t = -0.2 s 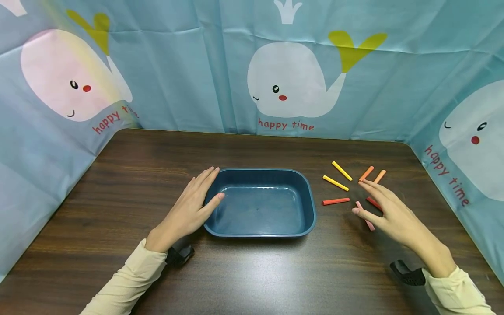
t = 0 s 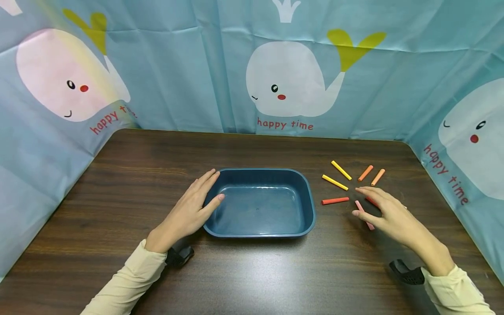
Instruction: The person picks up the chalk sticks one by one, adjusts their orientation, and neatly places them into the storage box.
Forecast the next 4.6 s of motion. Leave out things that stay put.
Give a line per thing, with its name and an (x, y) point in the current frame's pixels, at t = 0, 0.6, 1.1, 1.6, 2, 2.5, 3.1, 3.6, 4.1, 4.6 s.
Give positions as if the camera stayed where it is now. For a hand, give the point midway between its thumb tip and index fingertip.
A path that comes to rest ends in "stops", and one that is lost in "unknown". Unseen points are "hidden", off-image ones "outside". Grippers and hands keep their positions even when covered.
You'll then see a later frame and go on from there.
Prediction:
pink chalk stick: (365, 215) (365, 215) (359, 206) (344, 196) (332, 193) (315, 188) (298, 187) (280, 188) (265, 189) (255, 190)
right hand: (352, 203) (355, 211) (356, 206) (339, 196) (325, 192) (309, 187) (289, 186) (270, 186) (255, 187) (247, 185)

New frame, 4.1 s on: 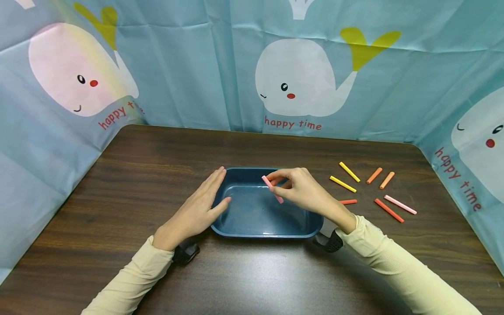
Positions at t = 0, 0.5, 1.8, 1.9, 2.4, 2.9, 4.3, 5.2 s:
pink chalk stick: (272, 189) (263, 190) (241, 194) (239, 195) (234, 201) (228, 204) stops
right hand: (263, 186) (254, 184) (232, 190) (231, 191) (227, 197) (225, 196) (244, 186) (271, 181)

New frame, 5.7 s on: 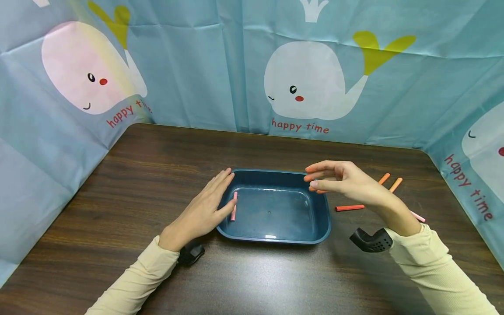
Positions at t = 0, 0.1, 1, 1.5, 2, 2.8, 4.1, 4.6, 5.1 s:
pink chalk stick: (417, 216) (417, 216) (417, 216) (417, 216) (417, 216) (417, 216) (400, 205) (391, 201) (380, 198)
right hand: (305, 178) (310, 179) (346, 180) (361, 183) (376, 188) (388, 196) (395, 205) (384, 199) (375, 195)

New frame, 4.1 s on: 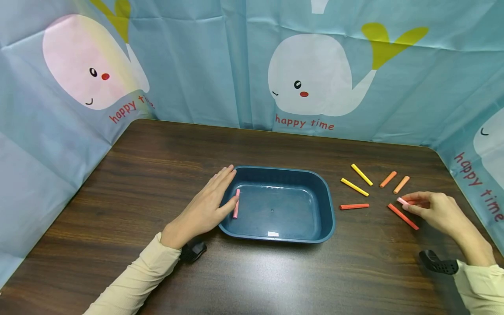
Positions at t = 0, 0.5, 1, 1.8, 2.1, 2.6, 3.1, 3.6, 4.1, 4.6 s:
pink chalk stick: (409, 207) (400, 201) (389, 198) (374, 200) (366, 199) (352, 196) (338, 194) (320, 192) (305, 189) (292, 185)
right hand: (401, 204) (390, 198) (381, 194) (363, 193) (355, 192) (341, 187) (328, 186) (308, 184) (293, 181) (281, 178)

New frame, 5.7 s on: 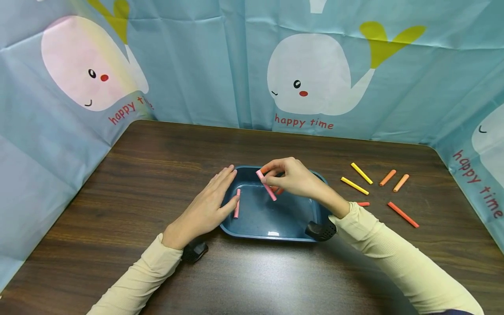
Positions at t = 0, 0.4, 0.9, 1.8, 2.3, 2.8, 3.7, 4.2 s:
pink chalk stick: (266, 186) (262, 187) (255, 195) (247, 203) (243, 204) stops
right hand: (255, 179) (252, 182) (246, 189) (239, 196) (237, 195) (241, 191) (259, 182) (277, 177)

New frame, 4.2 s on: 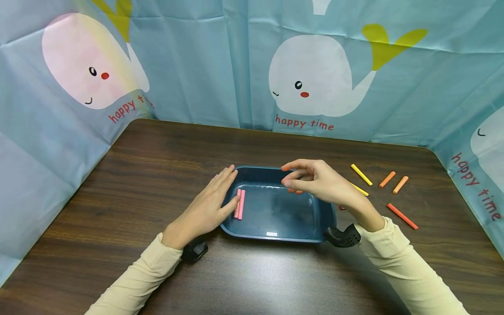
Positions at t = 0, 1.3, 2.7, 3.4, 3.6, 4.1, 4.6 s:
red chalk stick: (343, 207) (343, 207) (355, 205) (355, 199) (353, 196) stops
right hand: (278, 177) (330, 188) (343, 209) (345, 202) (346, 198) (343, 196) (344, 192)

